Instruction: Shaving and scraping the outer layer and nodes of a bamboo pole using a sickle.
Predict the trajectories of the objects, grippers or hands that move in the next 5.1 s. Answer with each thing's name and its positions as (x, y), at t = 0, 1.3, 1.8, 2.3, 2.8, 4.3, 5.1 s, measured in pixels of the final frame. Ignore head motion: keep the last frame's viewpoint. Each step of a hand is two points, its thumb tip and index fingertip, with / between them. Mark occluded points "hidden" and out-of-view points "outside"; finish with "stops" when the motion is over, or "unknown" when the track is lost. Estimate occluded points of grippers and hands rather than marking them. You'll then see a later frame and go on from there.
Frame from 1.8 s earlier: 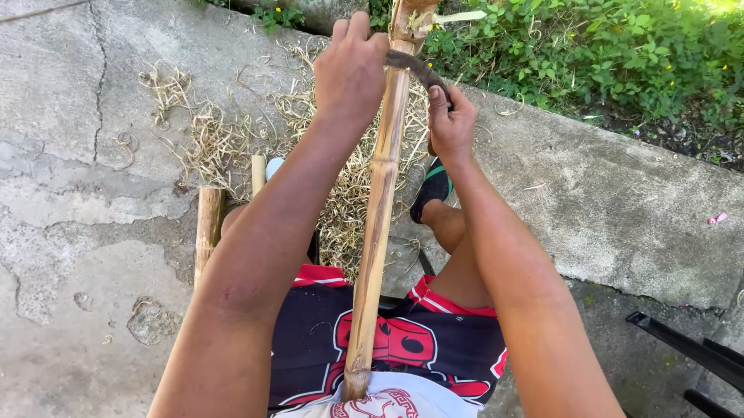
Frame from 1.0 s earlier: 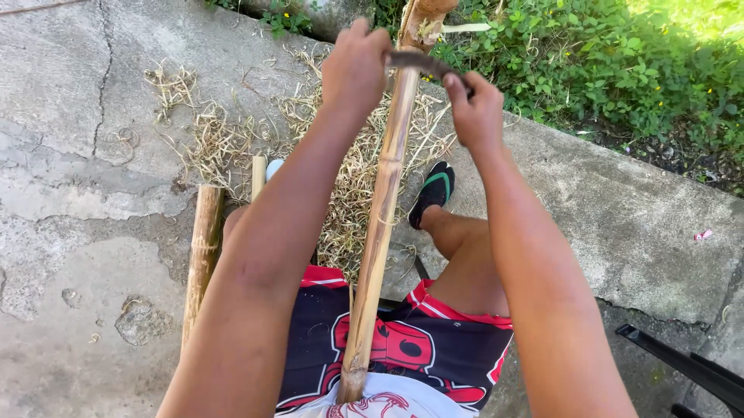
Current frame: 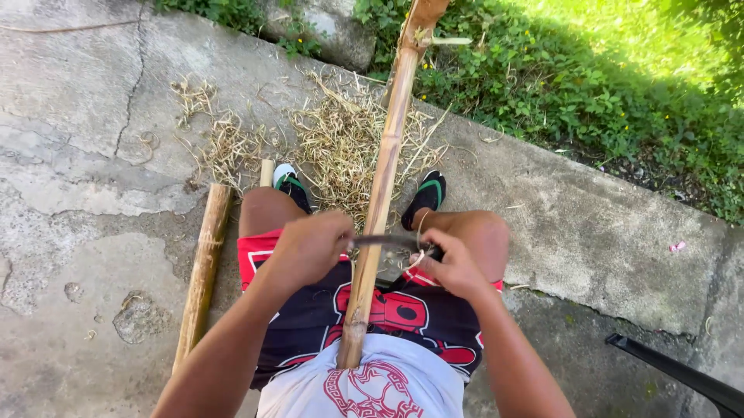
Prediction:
curved metal sickle: (398, 240) (408, 48) (404, 60) (400, 70) (396, 71) (409, 86) (408, 65)
long shaved bamboo pole: (380, 197) (380, 197) (380, 197) (380, 197) (380, 197) (380, 172) (379, 156)
left hand: (351, 243)/(348, 240) (376, 4)/(379, 19) (365, 23)/(372, 39) (362, 41)/(371, 55) (360, 34)/(368, 44) (410, 126)/(394, 104) (376, 35)/(381, 59)
right hand: (410, 259)/(416, 258) (436, 56)/(434, 53) (437, 60)/(434, 60) (437, 73)/(434, 71) (428, 72)/(426, 75) (432, 106)/(431, 96) (444, 67)/(438, 65)

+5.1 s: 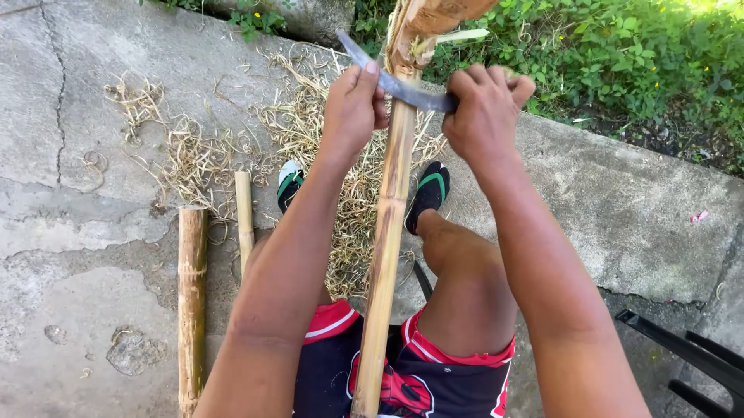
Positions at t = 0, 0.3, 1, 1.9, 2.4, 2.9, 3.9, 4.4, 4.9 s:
curved metal sickle: (415, 98) (415, 96) (408, 111) (416, 66) (412, 69) (415, 81) (410, 89) (408, 79) (431, 83)
left hand: (372, 62)/(380, 92) (367, 65)/(378, 90) (367, 71)/(376, 97) (377, 32)/(389, 64) (377, 37)/(388, 67) (388, 57)/(395, 87) (382, 68)/(389, 95) (372, 57)/(383, 82) (417, 181)/(386, 139)
right hand: (461, 95)/(454, 93) (461, 92)/(456, 92) (451, 109)/(445, 107) (452, 70)/(445, 71) (449, 72)/(442, 72) (450, 82)/(446, 83) (448, 85)/(443, 89) (446, 79)/(442, 78) (453, 111)/(454, 112)

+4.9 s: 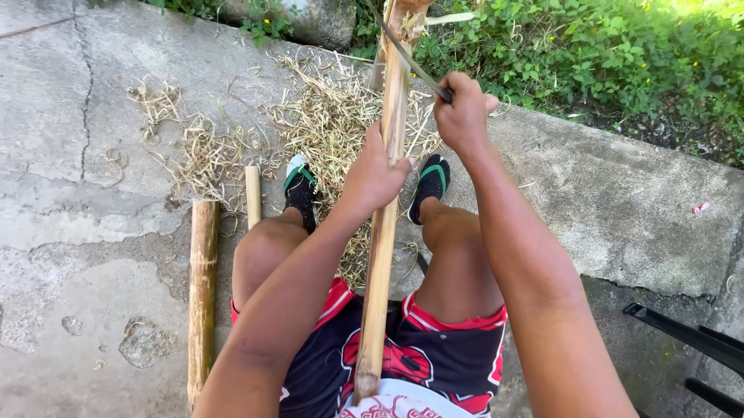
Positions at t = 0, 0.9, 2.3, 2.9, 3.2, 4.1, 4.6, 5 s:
curved metal sickle: (418, 70) (402, 93) (395, 86) (397, 73) (394, 64) (398, 52) (404, 61) (394, 78)
left hand: (408, 155)/(379, 119) (360, 54)/(368, 76) (358, 46)/(367, 69) (361, 36)/(370, 61) (365, 24)/(372, 50) (372, 11)/(379, 40) (390, 23)/(391, 55) (380, 48)/(382, 78)
right hand: (439, 94)/(440, 95) (443, 96)/(439, 93) (428, 92)/(425, 89) (430, 76)/(429, 75) (426, 73)/(423, 74) (417, 59)/(420, 59) (412, 68)/(416, 66) (408, 77)/(413, 76)

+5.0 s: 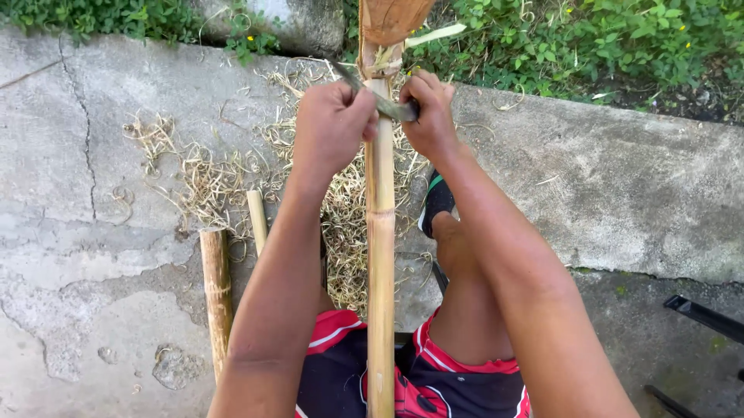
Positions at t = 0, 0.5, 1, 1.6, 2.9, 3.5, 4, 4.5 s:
curved metal sickle: (387, 107) (394, 87) (387, 100) (391, 105) (386, 104) (385, 100) (388, 102) (386, 106)
left hand: (365, 86)/(371, 117) (371, 66)/(378, 94) (396, 170)/(386, 143) (344, 74)/(356, 96) (345, 67)/(354, 90) (339, 58)/(352, 82) (341, 59)/(353, 83) (347, 63)/(357, 89)
right hand: (405, 97)/(410, 96) (414, 80)/(419, 80) (426, 110)/(422, 106) (442, 106)/(435, 101) (421, 106)/(419, 106) (425, 92)/(421, 90) (425, 98)/(421, 97) (420, 107)/(417, 105)

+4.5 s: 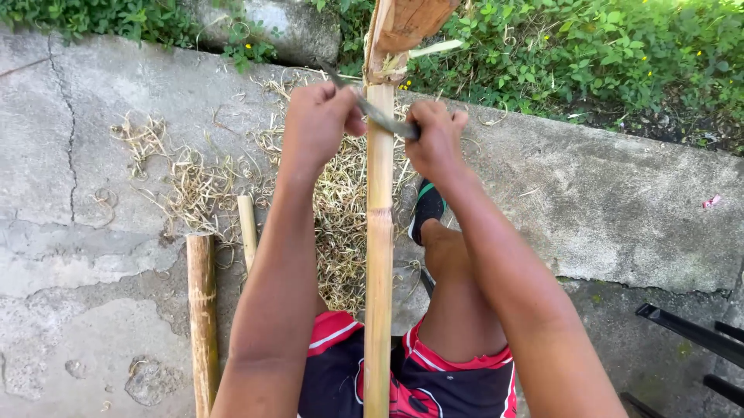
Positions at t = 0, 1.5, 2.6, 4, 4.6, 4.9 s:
curved metal sickle: (384, 121) (441, 137) (399, 116) (394, 97) (394, 98) (394, 116)
long shaved bamboo pole: (379, 246) (388, 280) (382, 259) stops
left hand: (348, 79)/(357, 104) (406, 212)/(396, 206) (344, 84)/(358, 100) (344, 63)/(360, 85) (349, 63)/(362, 90) (348, 85)/(356, 109)
right hand: (414, 123)/(411, 120) (470, 177)/(478, 162) (435, 92)/(446, 104) (422, 88)/(431, 94) (416, 96)/(428, 101) (421, 105)/(429, 111)

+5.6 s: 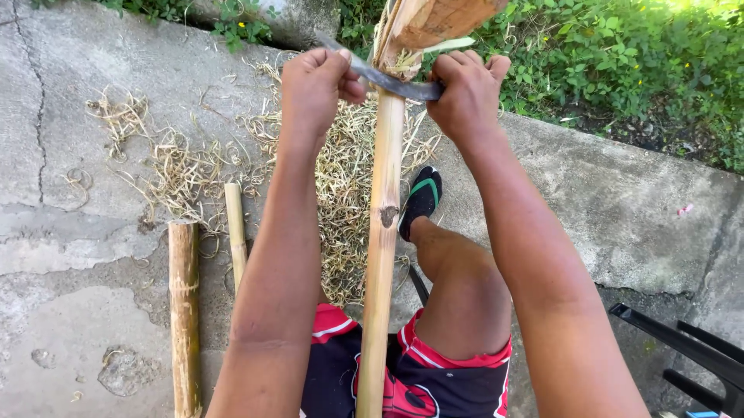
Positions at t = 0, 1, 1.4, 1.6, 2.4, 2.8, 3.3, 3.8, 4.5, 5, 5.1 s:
curved metal sickle: (396, 87) (409, 109) (407, 104) (410, 81) (410, 92) (409, 78) (403, 97) (400, 103) (397, 86) (393, 100) (394, 85)
left hand: (344, 51)/(357, 74) (390, 113)/(384, 120) (369, 74)/(381, 95) (365, 48)/(380, 70) (358, 61)/(372, 77) (360, 53)/(373, 71) (371, 67)/(380, 87) (367, 70)/(377, 88) (355, 52)/(365, 73) (364, 61)/(372, 82) (365, 51)/(374, 73)
right hand: (429, 77)/(436, 84) (449, 118)/(455, 116) (454, 102)/(456, 105) (456, 72)/(456, 83) (461, 85)/(466, 92) (461, 68)/(464, 77) (435, 97)/(441, 103) (432, 105)/(436, 108) (431, 82)/(435, 88) (413, 106)/(421, 107) (415, 94)/(421, 97)

